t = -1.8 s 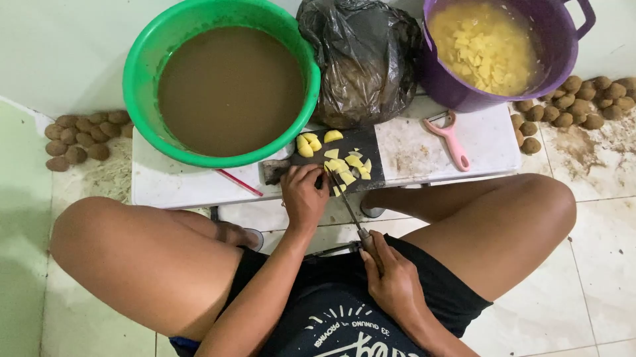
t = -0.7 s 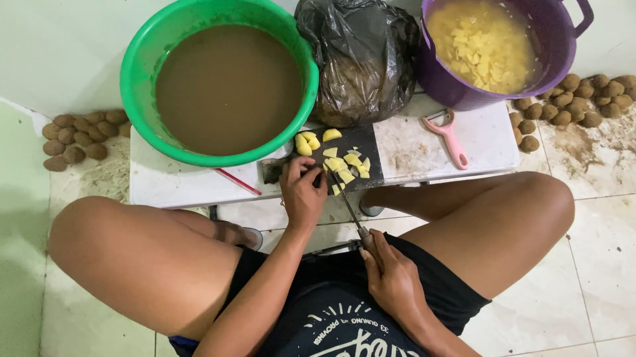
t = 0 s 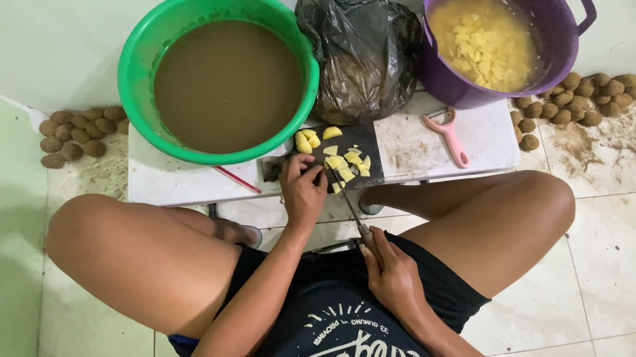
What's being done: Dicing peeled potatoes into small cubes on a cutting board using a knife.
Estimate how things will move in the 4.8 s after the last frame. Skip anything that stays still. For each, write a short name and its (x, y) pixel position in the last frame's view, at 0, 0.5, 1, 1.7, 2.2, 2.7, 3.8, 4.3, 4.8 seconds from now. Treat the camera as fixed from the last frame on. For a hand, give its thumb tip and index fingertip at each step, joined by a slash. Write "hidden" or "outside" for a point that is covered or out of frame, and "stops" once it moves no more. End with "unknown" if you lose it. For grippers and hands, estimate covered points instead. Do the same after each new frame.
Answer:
kitchen knife: (354, 214) (353, 215) (356, 213) (371, 208) (377, 206) (359, 212) (393, 201) (430, 194) (381, 189)
left hand: (324, 176)/(322, 170) (324, 176)/(322, 169) (327, 175)/(324, 168) (311, 170)/(314, 163) (340, 177)/(324, 177) (321, 177)/(316, 171) (359, 175)/(364, 155) (332, 145)/(327, 128) (332, 144)/(333, 131)
right hand: (365, 251)/(371, 228) (363, 250)/(369, 226) (367, 249)/(373, 225) (385, 240)/(387, 215) (389, 238)/(393, 213) (375, 246)/(376, 223) (406, 236)/(412, 212) (443, 232)/(454, 208) (390, 221)/(401, 200)

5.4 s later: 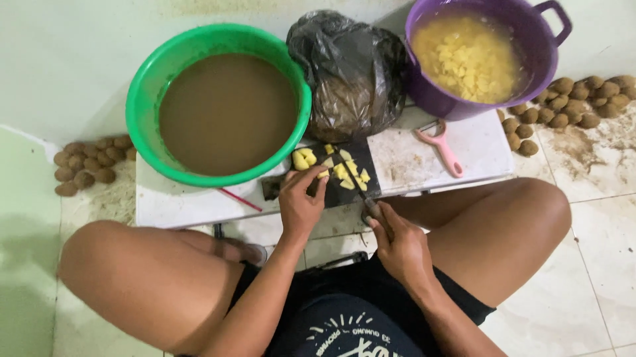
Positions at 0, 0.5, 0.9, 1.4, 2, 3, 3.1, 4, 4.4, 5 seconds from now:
kitchen knife: (365, 197) (358, 218) (348, 222) stops
left hand: (325, 177)/(325, 166) (318, 192)/(316, 183) stops
right hand: (369, 223)/(378, 203) (367, 250)/(374, 230) (361, 257)/(366, 234) (360, 256)/(364, 232) (362, 261)/(367, 235) (351, 247)/(357, 224) (351, 247)/(358, 225) (362, 265)/(369, 240) (362, 263)/(366, 237) (354, 251)/(361, 227)

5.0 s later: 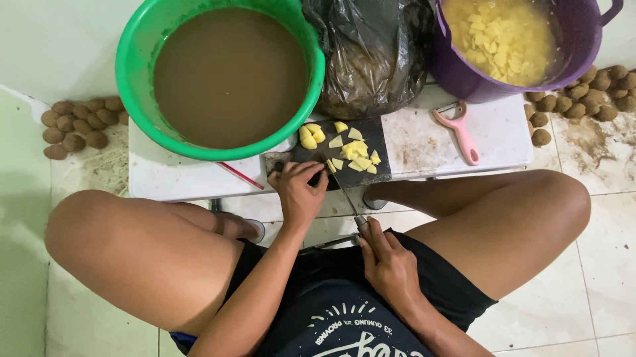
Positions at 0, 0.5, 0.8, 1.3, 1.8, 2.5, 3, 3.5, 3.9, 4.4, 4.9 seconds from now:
kitchen knife: (356, 212) (361, 215) (366, 216) (361, 215) (360, 217) (358, 210) (368, 216) (361, 217) (358, 214) (367, 216) (397, 201)
left hand: (325, 175)/(322, 168) (327, 176)/(326, 164) (328, 176)/(324, 164) (326, 174)/(325, 164) (325, 175)/(324, 167) (325, 175)/(324, 167) (327, 175)/(325, 168) (325, 175)/(324, 167) (326, 174)/(323, 167) (325, 175)/(325, 168) (377, 191)/(374, 175)
right hand: (363, 241)/(372, 216) (371, 251)/(378, 226) (378, 256)/(386, 231) (373, 255)/(381, 231) (374, 255)/(380, 229) (365, 239)/(372, 214) (380, 254)/(387, 229) (374, 253)/(380, 228) (368, 244)/(375, 220) (380, 253)/(386, 230) (411, 233)/(415, 209)

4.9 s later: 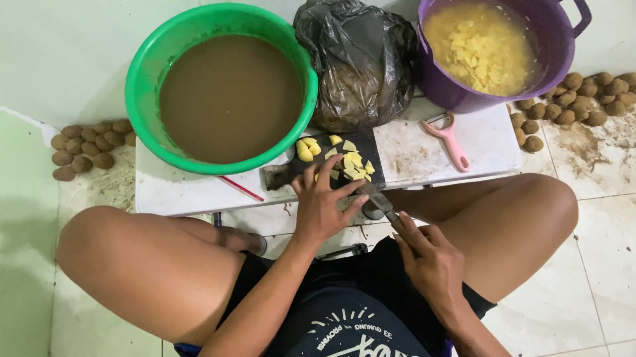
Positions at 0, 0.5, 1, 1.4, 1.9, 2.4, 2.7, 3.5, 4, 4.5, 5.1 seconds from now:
kitchen knife: (386, 207) (403, 212) (359, 223) (348, 221) (348, 220) (346, 218) (353, 223) (347, 220) (347, 217) (351, 224) (347, 221)
left hand: (366, 198)/(364, 183) (353, 190)/(340, 165) (316, 187)/(313, 173) (315, 183)/(315, 176) (317, 184)/(315, 179) (315, 184)/(315, 178) (317, 181)/(315, 178) (316, 181)/(314, 178) (316, 181)/(316, 180) (314, 181)/(315, 180) (315, 182)/(311, 172)
right hand: (400, 237)/(403, 214) (431, 250)/(431, 226) (370, 255)/(375, 228) (361, 256)/(365, 232) (361, 257)/(365, 230) (356, 247)/(361, 224) (366, 259)/(371, 234) (359, 255)/(363, 228) (355, 245)/(360, 220) (364, 261)/(370, 236) (358, 255)/(363, 231)

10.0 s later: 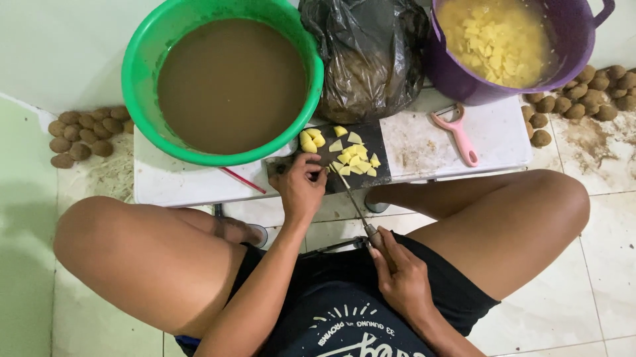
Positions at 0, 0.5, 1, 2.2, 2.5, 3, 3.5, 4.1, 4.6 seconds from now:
kitchen knife: (362, 216) (398, 204) (415, 195) (388, 208) (389, 204) (370, 203) (365, 208) (361, 210) (378, 210)
peeled potato chunk: (340, 131) (340, 131) (340, 131) (338, 146) (338, 151) (322, 177) (327, 175) (330, 176) hidden
left hand: (324, 173)/(322, 163) (385, 189)/(379, 174) (375, 174)/(366, 152) (343, 133)/(344, 138) (334, 160)/(335, 150) (320, 183)/(317, 175) (324, 184)/(322, 173) (325, 186)/(325, 170) (359, 176)/(359, 152)
right hand: (375, 253)/(380, 228) (410, 229)/(412, 206) (445, 227)/(443, 207) (403, 247)/(409, 220) (402, 244)/(412, 219) (378, 235)/(386, 210) (372, 244)/(381, 218) (372, 245)/(380, 222) (387, 241)/(395, 217)

